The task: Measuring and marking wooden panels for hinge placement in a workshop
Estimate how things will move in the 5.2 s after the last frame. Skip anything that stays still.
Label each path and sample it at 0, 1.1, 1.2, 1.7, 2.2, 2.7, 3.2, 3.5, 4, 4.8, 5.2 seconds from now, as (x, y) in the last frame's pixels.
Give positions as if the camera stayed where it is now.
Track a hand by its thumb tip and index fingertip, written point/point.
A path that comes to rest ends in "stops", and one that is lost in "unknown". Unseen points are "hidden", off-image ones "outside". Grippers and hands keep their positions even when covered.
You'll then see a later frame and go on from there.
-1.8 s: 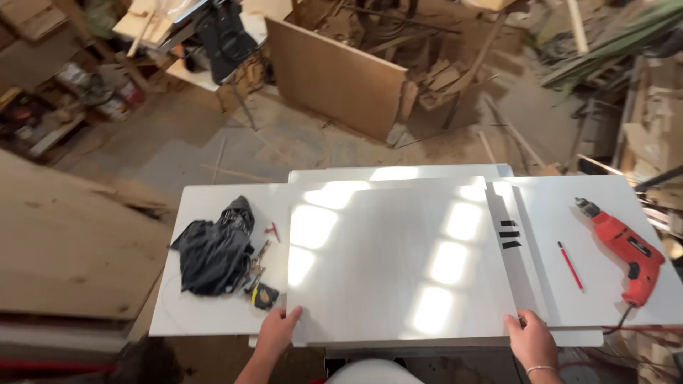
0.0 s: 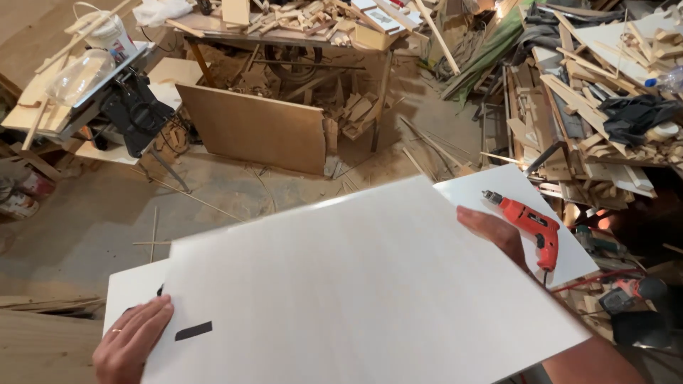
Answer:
pale wood-grain door panel: (352, 293) (312, 314) (310, 322) (342, 300) (333, 301) (362, 266) (324, 315) (331, 314) (346, 314) (355, 306) (343, 311)
black and yellow tape measure: (195, 370) (195, 370) (195, 370) (195, 370) (195, 370) (195, 370) (195, 370) (195, 370) (195, 370) (200, 362) (247, 369)
left hand: (168, 346)/(172, 308) (179, 283)/(171, 254) (186, 267)/(177, 242) (232, 247)/(211, 235) (225, 250)/(191, 252) (247, 288)/(237, 291) (228, 328)/(222, 355) (228, 327)/(223, 355) (239, 332)/(236, 354) (224, 369)/(208, 362) (287, 375)/(280, 344)
right hand: (458, 240)/(454, 221) (493, 335)/(465, 318) (491, 383)/(457, 344) outside/(462, 372) (526, 372)/(492, 330) (479, 244)/(489, 231) (414, 263)/(427, 276) (426, 264)/(433, 273) (457, 335)/(454, 341) (459, 330)/(469, 341) (371, 361)/(371, 339)

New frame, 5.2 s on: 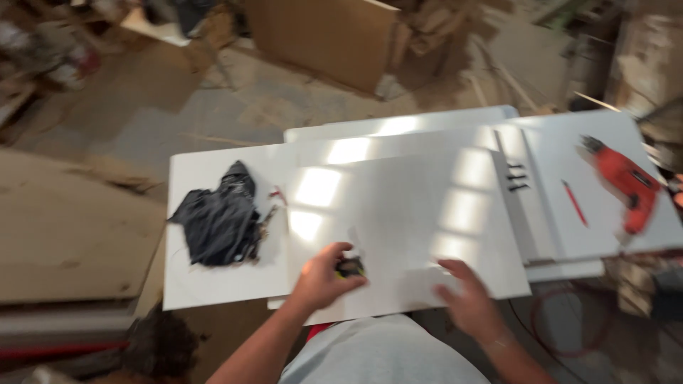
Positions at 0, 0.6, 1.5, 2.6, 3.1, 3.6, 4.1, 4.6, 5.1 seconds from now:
black and yellow tape measure: (349, 268) (404, 279) (477, 258) (450, 324) (354, 307) (262, 267) (345, 242) (337, 244) (337, 244)
red pencil: (575, 203) (575, 203) (575, 203) (575, 203) (528, 222) (479, 242) (426, 264) (411, 256) (419, 250)
metal cabinet hinge: (266, 222) (266, 222) (266, 222) (266, 222) (266, 222) (266, 222) (266, 222) (262, 216) (258, 210)
left hand: (362, 280)/(352, 251) (416, 300)/(404, 256) (488, 263)/(473, 245) (472, 303)/(463, 310) (350, 284)/(353, 279) (266, 245)/(263, 252) (358, 228)/(350, 233) (275, 216)/(277, 220) (261, 218)/(256, 218)
right hand: (442, 285)/(441, 265) (405, 274)/(399, 263) (482, 243)/(479, 255) (527, 262)/(527, 270) unknown

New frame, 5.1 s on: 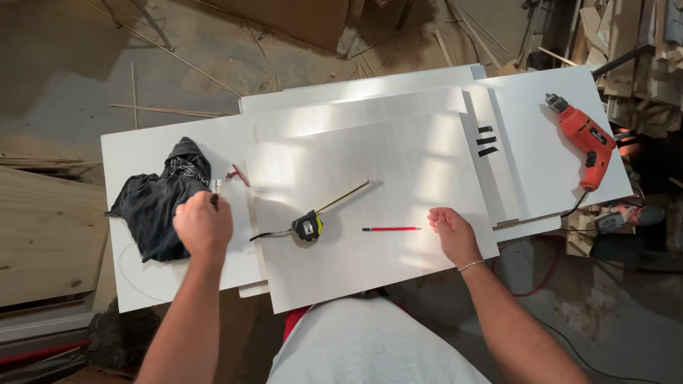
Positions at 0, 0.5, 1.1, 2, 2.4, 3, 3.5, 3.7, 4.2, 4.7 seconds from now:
red pencil: (391, 228) (391, 228) (391, 228) (391, 228) (391, 228) (391, 228) (391, 228) (391, 228) (387, 186) (180, 221)
metal cabinet hinge: (216, 194) (322, 230) (452, 287) (469, 258) (469, 256) (469, 258) (466, 256) (458, 257) (458, 255) (464, 257)
left hand: (220, 203)/(214, 204) (316, 231)/(318, 231) (458, 298)/(460, 275) (470, 263)/(466, 247) (469, 263)/(474, 253) (471, 264)/(473, 255) (465, 265)/(470, 252) (421, 233)/(422, 214) (373, 195)/(373, 191) (185, 237)/(187, 237)
right hand: (441, 225)/(432, 213) (398, 260)/(389, 244) (449, 266)/(452, 264) (469, 273)/(462, 270) (469, 271)/(462, 268) (466, 275)/(460, 273) (464, 272)/(458, 272) (465, 272)/(457, 272) (465, 270)/(455, 271) (471, 269)/(460, 272)

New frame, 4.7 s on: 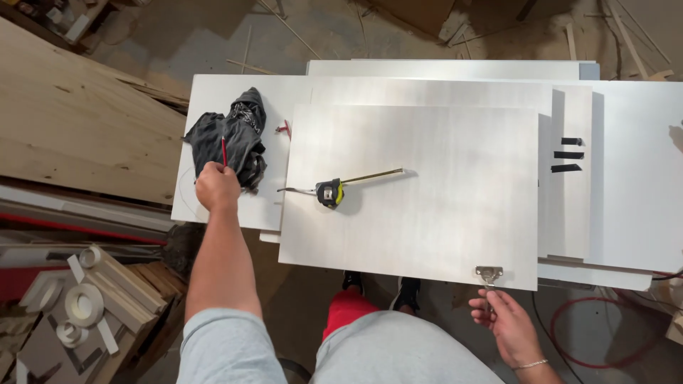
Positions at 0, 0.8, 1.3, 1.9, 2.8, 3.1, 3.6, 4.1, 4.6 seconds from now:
black and yellow tape measure: (330, 193) (333, 194) (442, 269) (409, 259) (372, 243) (374, 243) (372, 251) stops
metal cabinet hinge: (489, 277) (482, 275) (482, 239) (566, 246) (500, 267) (481, 284) (480, 280) stops
left hand: (224, 170)/(226, 172) (344, 205)/(336, 181) (464, 283)/(456, 260) (431, 270)/(427, 256) (389, 251)/(382, 247) (391, 250)/(383, 246) (392, 258)/(382, 253) (384, 258)/(378, 255) (385, 255)/(379, 256)
right hand: (491, 293)/(479, 293) (481, 288)/(474, 290) (474, 258)/(476, 253) (547, 258)/(543, 257) (493, 281)/(487, 280) (478, 300)/(472, 300) (480, 294)/(475, 292) (484, 293)/(478, 288) (486, 293)/(479, 288)

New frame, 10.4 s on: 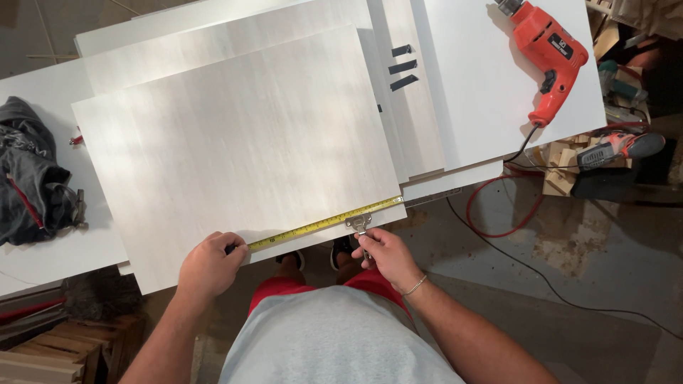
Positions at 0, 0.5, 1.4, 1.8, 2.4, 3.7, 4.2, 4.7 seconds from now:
black and yellow tape measure: (229, 250) (222, 249) (3, 344) outside outside (204, 247) (232, 234) (232, 238)
left hand: (245, 250)/(244, 254) (237, 248)/(237, 251) (22, 327)/(31, 334) (5, 326)/(12, 332) (4, 322)/(8, 331) (216, 252)/(220, 251) (241, 238)/(241, 243) (242, 242)/(240, 247)

